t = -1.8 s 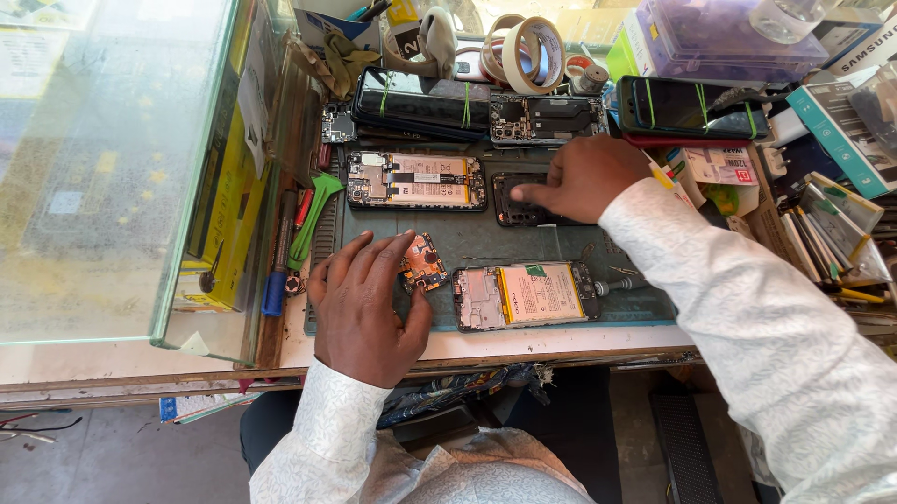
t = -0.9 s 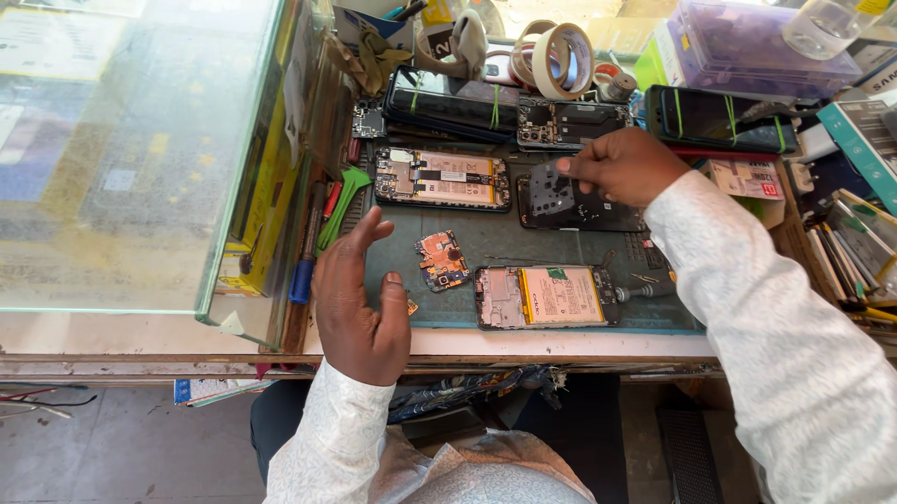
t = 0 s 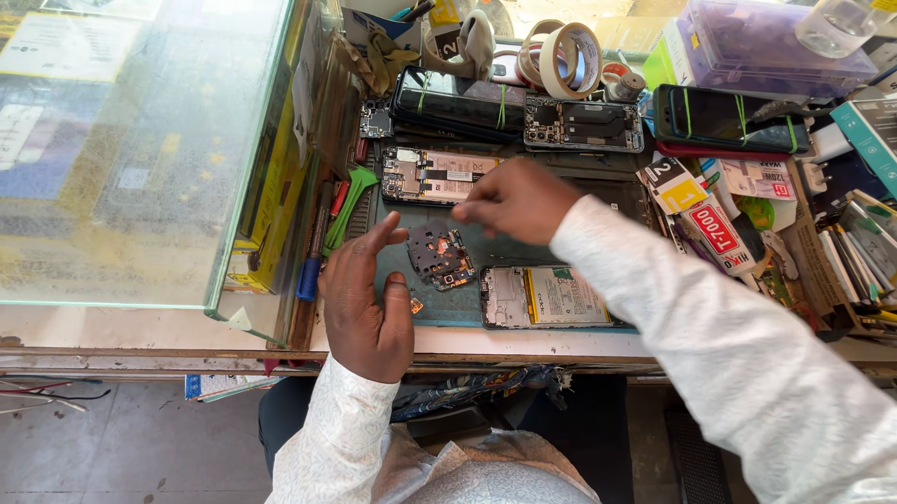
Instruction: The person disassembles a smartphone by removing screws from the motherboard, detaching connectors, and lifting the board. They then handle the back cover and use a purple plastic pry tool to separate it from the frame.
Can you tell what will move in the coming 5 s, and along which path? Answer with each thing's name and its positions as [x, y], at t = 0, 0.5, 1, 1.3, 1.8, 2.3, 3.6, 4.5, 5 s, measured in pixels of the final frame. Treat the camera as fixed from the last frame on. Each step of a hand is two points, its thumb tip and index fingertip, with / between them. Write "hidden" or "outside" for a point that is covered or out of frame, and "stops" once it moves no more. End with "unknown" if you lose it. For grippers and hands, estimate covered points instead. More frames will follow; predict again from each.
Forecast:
black phone back cover: [596, 193] [596, 193] [596, 193] [596, 193] [601, 199] [597, 200] [609, 196] [610, 212] [634, 195]
left hand: [389, 282]/[390, 215] [405, 284]/[416, 228] [413, 287]/[426, 234] stops
right hand: [457, 216]/[467, 218] [603, 195]/[602, 190] [617, 190]/[606, 179] [606, 190]/[605, 183] [610, 180]/[613, 172] [613, 187]/[604, 172] [618, 199]/[612, 181] [635, 242]/[632, 223] [634, 222]/[634, 196]

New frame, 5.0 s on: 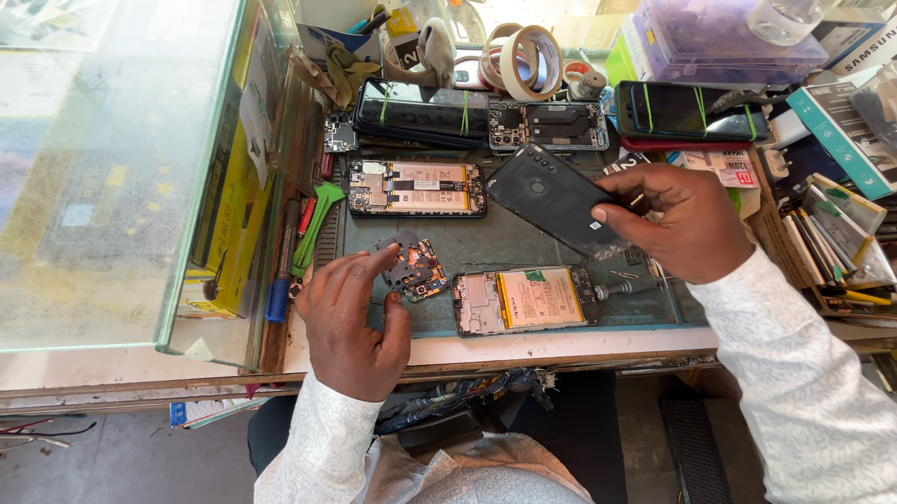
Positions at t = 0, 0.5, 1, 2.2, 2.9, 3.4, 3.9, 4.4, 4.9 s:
black phone back cover: [559, 202] [549, 231] [519, 290] [426, 325] [349, 340] [353, 341] stops
purple toothbrush: [683, 263] [683, 263] [683, 263] [691, 264] [529, 394] [480, 394] [486, 380] [475, 390] [485, 382]
left hand: [388, 300]/[391, 249] [392, 292]/[392, 258] [441, 342]/[433, 287] [439, 346]/[440, 340] [373, 363]/[373, 359] [377, 366]/[372, 362] stops
right hand: [598, 217]/[597, 191] [590, 250]/[579, 224] [560, 312]/[553, 279] [709, 290]/[715, 269] [539, 401]/[535, 371] [500, 409]/[497, 379] [500, 403]/[499, 376] [494, 411]/[491, 383] [501, 402]/[497, 379]

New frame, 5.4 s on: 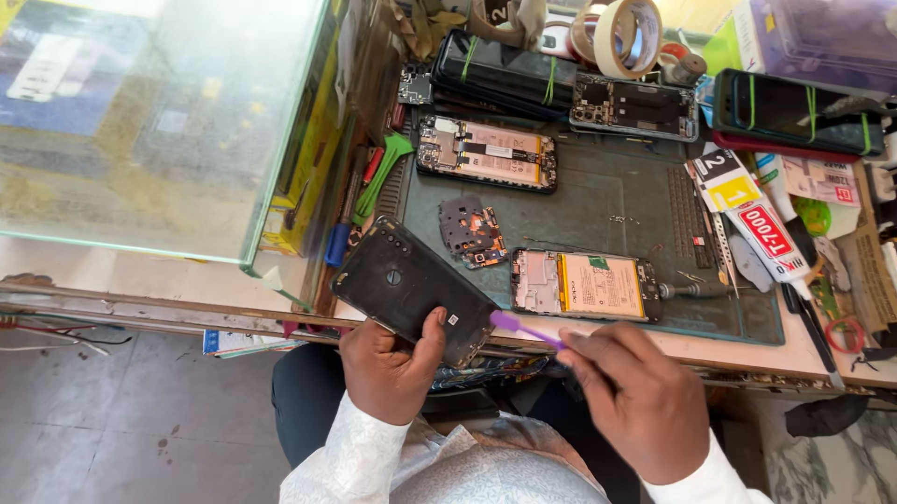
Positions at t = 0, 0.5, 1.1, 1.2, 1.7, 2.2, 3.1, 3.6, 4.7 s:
black phone back cover: [415, 293] [416, 294] [415, 287] [433, 300] [474, 325] [504, 338] [515, 308] [492, 332] [470, 342]
purple toothbrush: [558, 344] [555, 349] [545, 351] [533, 360] [568, 346] [617, 314] [629, 304] [590, 349] [569, 338]
left hand: [440, 316]/[434, 313] [439, 319]/[431, 316] [438, 315]/[433, 309] [457, 329]/[457, 318] [489, 350]/[493, 339] [439, 346]/[468, 339] [469, 344]/[483, 329] [441, 318]/[471, 261] [430, 313]/[486, 299]
right hand: [561, 374]/[560, 353] [554, 382]/[553, 357] [546, 373]/[554, 344] [530, 388]/[544, 336] [548, 348]/[549, 336] [593, 322]/[600, 316] [601, 310]/[607, 299] [554, 373]/[551, 360] [590, 346]/[581, 324]

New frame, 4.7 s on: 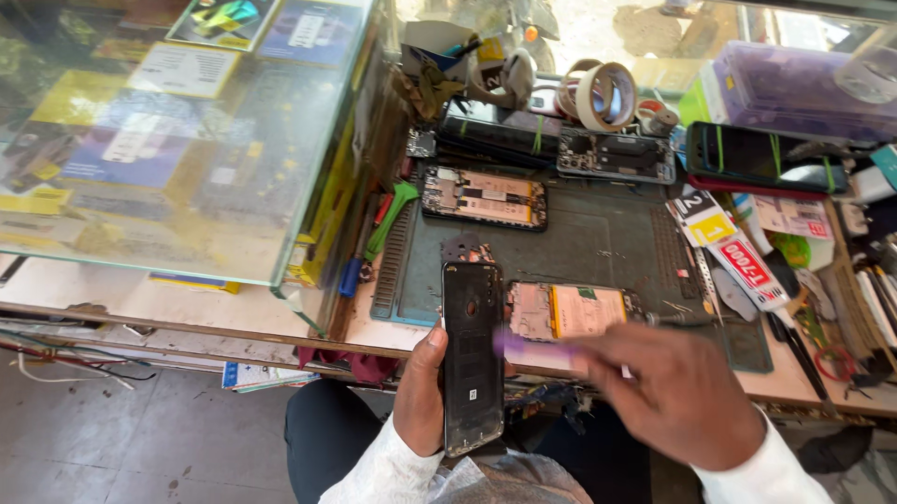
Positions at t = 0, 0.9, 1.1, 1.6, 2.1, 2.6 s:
black phone back cover: [472, 357] [452, 330] [454, 328] [477, 318] [527, 330] [598, 314]
purple toothbrush: [563, 351] [557, 412] [562, 405] [552, 428] [598, 367] [659, 309]
left hand: [435, 328]/[488, 318] [405, 318]/[474, 304] [404, 319]/[474, 301] [431, 312]/[500, 300] [498, 340]/[505, 283] [525, 350]/[519, 311]
right hand: [582, 358]/[574, 339] [575, 423]/[563, 397] [566, 426]/[560, 399] [568, 440]/[558, 418] [551, 429]/[594, 339] [638, 376]/[651, 276]

